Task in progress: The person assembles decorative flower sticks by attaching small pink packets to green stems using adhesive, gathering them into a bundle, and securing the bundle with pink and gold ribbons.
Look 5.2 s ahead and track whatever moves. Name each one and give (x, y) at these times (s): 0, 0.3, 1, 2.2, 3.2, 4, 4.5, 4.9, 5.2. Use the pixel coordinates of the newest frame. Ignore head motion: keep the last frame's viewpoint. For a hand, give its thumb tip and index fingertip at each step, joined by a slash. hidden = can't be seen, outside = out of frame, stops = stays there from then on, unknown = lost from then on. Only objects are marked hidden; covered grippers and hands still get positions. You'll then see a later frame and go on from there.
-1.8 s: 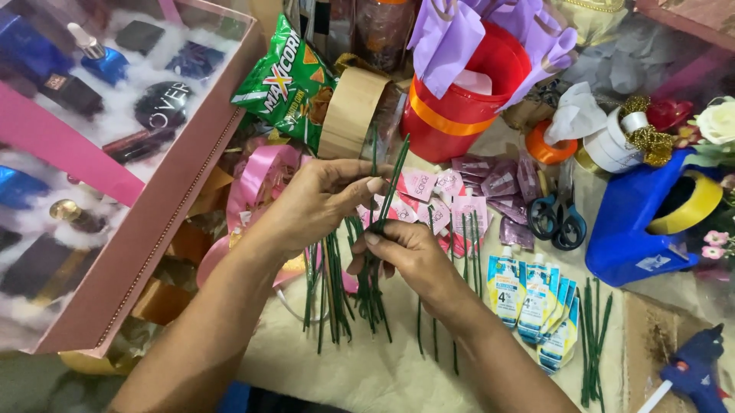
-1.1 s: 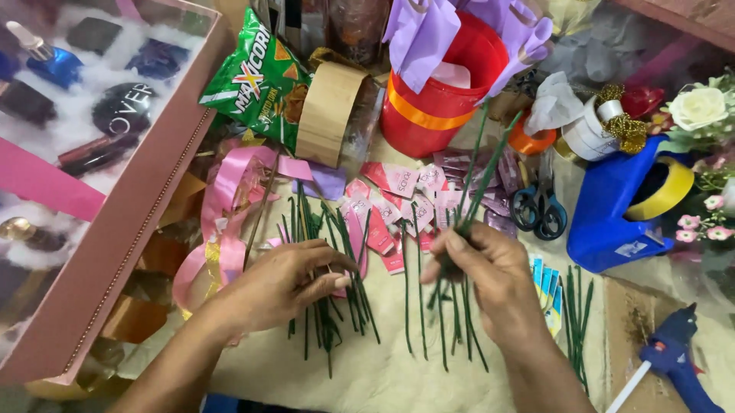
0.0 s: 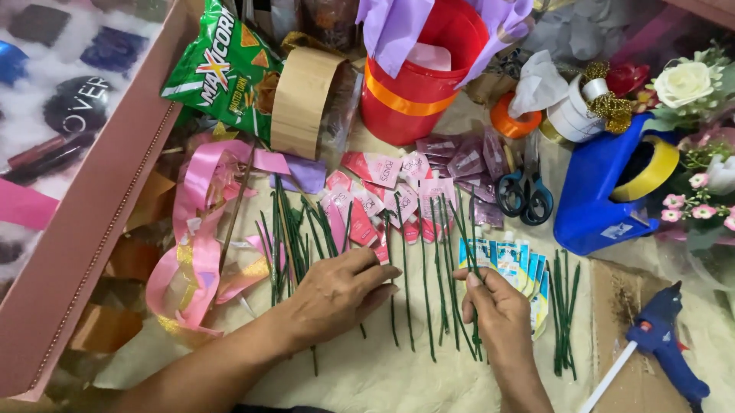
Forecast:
bunch of long green stems: (469, 275) (448, 267) (446, 263) (438, 250) (424, 248) stops
bunch of green and brown stems: (289, 252) (289, 252) (289, 252) (289, 252) (274, 272) (256, 269) (245, 278) (265, 264) (254, 270)
left hand: (393, 286)/(395, 272) (379, 271)/(380, 258) (374, 266)/(380, 256) (374, 269)/(374, 263) (291, 267)/(266, 253) (267, 203)/(241, 219) (281, 192)/(279, 201) (278, 267)/(261, 242) (226, 263)/(243, 221)
right hand: (471, 277)/(453, 277) (451, 284)/(437, 280) (448, 283)/(437, 266) (438, 271)/(434, 259) (329, 305)/(318, 273) (320, 298)/(316, 273) (285, 255)/(286, 241) (321, 230)/(320, 243) (367, 254)/(358, 266)

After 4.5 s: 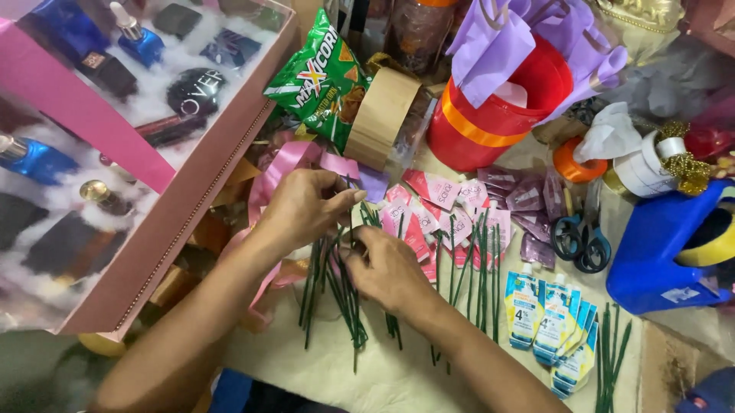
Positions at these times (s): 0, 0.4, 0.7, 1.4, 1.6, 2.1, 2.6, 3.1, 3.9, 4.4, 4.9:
bunch of green and brown stems: (333, 270) (335, 261) (330, 264) (339, 270) (344, 270) (348, 257) (331, 245) (335, 260) (397, 304) stops
green stem: hidden hidden hidden hidden hidden hidden hidden (300, 99) (360, 214) (288, 162) (390, 231)
left hand: (358, 198)/(352, 205) (334, 266)/(323, 241) (294, 254)/(314, 218) (350, 217)/(320, 225) (348, 221)/(327, 227) (347, 189)/(341, 188) (330, 158)/(324, 151) (305, 90)/(298, 90) (370, 191)/(358, 187) (312, 150)/(305, 147) (396, 212)/(393, 194)
right hand: (348, 257)/(348, 244) (386, 239)/(382, 252) (427, 271)/(416, 280) (455, 306)/(441, 314) (452, 303)/(439, 313) (385, 244)/(376, 245) (340, 246)/(340, 249) (343, 262)/(342, 267) (413, 284)/(402, 308) (447, 311)/(432, 327) (511, 328)/(495, 336)

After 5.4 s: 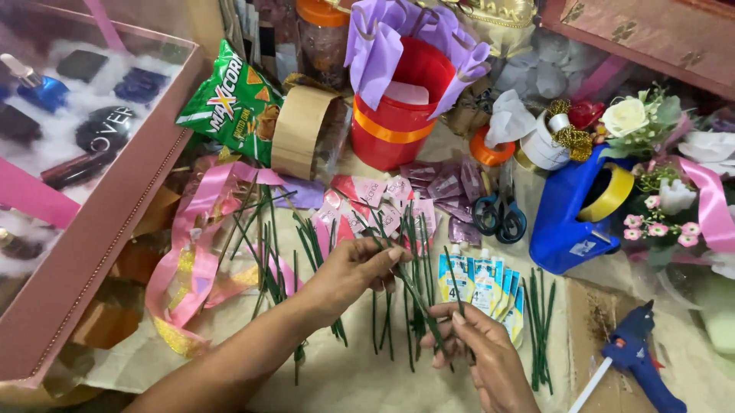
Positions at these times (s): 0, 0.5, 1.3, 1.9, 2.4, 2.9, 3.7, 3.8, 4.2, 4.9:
green stem: (402, 275) (406, 273) (408, 287) (400, 291) (407, 291) (406, 289) (478, 331) (497, 330) (526, 344) (556, 361)
left hand: (399, 250)/(409, 261) (409, 267)/(403, 277) (403, 267)/(414, 277) (412, 280)/(405, 283) (405, 272)/(411, 272) (393, 258)/(403, 273) (479, 295)/(475, 306) (503, 300)/(499, 310) (543, 333)/(545, 346) outside
right hand: (454, 312)/(429, 312) (424, 306)/(408, 320) (427, 315)/(432, 339) (427, 316)/(423, 339) (422, 317)/(429, 347) (466, 314)/(442, 316) (552, 359)/(526, 344) (535, 365)/(512, 345) (550, 375)/(527, 367) (549, 367)/(533, 375)

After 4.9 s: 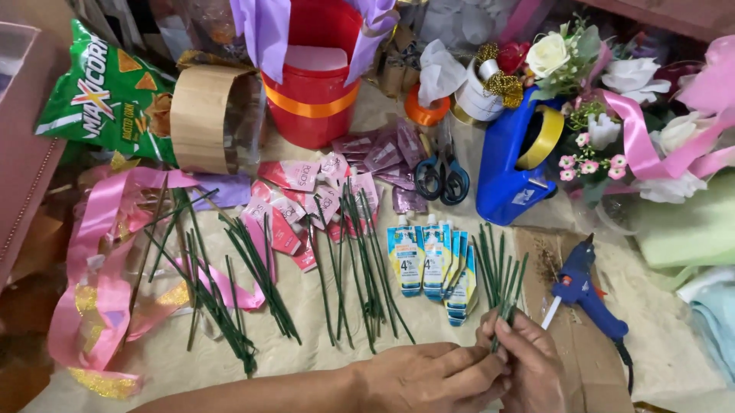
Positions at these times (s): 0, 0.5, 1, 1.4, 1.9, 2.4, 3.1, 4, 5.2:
bunch of green and brown stems: (204, 287) (204, 287) (204, 287) (204, 287) (204, 287) (204, 287) (204, 287) (202, 282) (170, 274)
bunch of short green stems: (261, 275) (261, 275) (261, 275) (261, 275) (261, 275) (261, 275) (258, 270) (227, 263) (227, 263)
green stem: (503, 315) (494, 289) hidden hidden hidden hidden hidden hidden hidden
neat bundle of green stems: (497, 281) (494, 288) (494, 285) (489, 284) (477, 274) stops
pink and gold ribbon: (101, 275) (101, 275) (101, 275) (101, 275) (101, 275) (101, 275) (101, 275) (101, 275) (90, 196)
left hand: (484, 389)/(501, 375) (380, 332)/(410, 316) (365, 300)/(381, 286) (360, 293)/(370, 283) (349, 286)/(362, 272) (229, 258)/(238, 239) (207, 312)/(182, 287) (129, 266)/(131, 249) (137, 222)/(122, 241)
right hand: (500, 320)/(487, 330) (486, 264)/(485, 278) (485, 265)/(494, 267) (514, 271)/(499, 281) (518, 285)/(517, 286) (437, 297)/(422, 297) (250, 276)/(244, 265) (249, 335)/(234, 313) (255, 329)/(243, 309)

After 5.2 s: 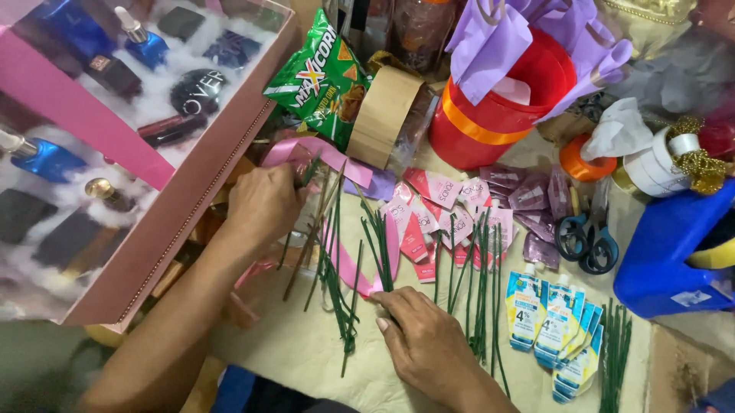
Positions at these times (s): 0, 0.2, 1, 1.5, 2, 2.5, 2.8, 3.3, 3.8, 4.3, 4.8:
bunch of green and brown stems: (322, 241) (318, 241) (307, 229) (302, 232) (308, 211) stops
bunch of short green stems: (380, 252) (380, 252) (380, 252) (380, 252) (380, 252) (376, 270) (340, 277) (332, 273) (322, 265) (325, 269) (355, 311)
long green stem: hidden hidden hidden hidden (398, 284) (486, 283) (511, 272) (509, 270) (509, 267) (524, 272) (526, 274)
pink and gold ribbon: (287, 155) (257, 222) stops
left hand: (303, 186)/(288, 198) (316, 195)/(294, 180) (333, 217)/(309, 207) (320, 198)/(311, 208) (393, 292)/(388, 295) (392, 291)/(395, 267) (346, 283)/(356, 270) (355, 281)/(351, 266) (352, 282)/(351, 268) (353, 281)/(355, 267) (349, 267)/(347, 247)
right hand: (379, 319)/(371, 296) (380, 319)/(371, 295) (379, 317)/(369, 293) (386, 312)/(384, 279) (411, 293)/(393, 281) (496, 269)/(483, 272) (522, 262)/(506, 263) (516, 260)/(502, 259) (512, 256)/(499, 257) (540, 258)/(525, 257) (538, 263)/(520, 263)

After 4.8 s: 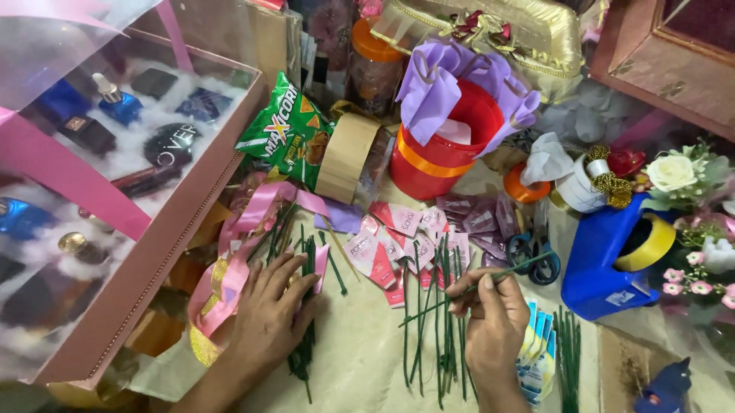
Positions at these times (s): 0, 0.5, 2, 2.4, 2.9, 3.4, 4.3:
long green stem: (477, 287) (482, 288) (485, 318) (475, 318) (470, 323) hidden hidden
pink Pond's sachet: (367, 255) (367, 255) (367, 255) (367, 255) (367, 255) (368, 253) (396, 280)
left hand: (319, 297)/(316, 277) (380, 275)/(377, 233) (393, 297)/(396, 291) (389, 296)/(392, 291) (364, 245)/(366, 238) (362, 267)/(371, 233) (399, 282)/(402, 256)
right hand: (484, 277)/(470, 278) (484, 283)/(467, 277) (479, 318)/(471, 303) (486, 348)/(464, 317) (482, 346)/(464, 316) (399, 285)/(389, 262) (407, 316)/(405, 285)

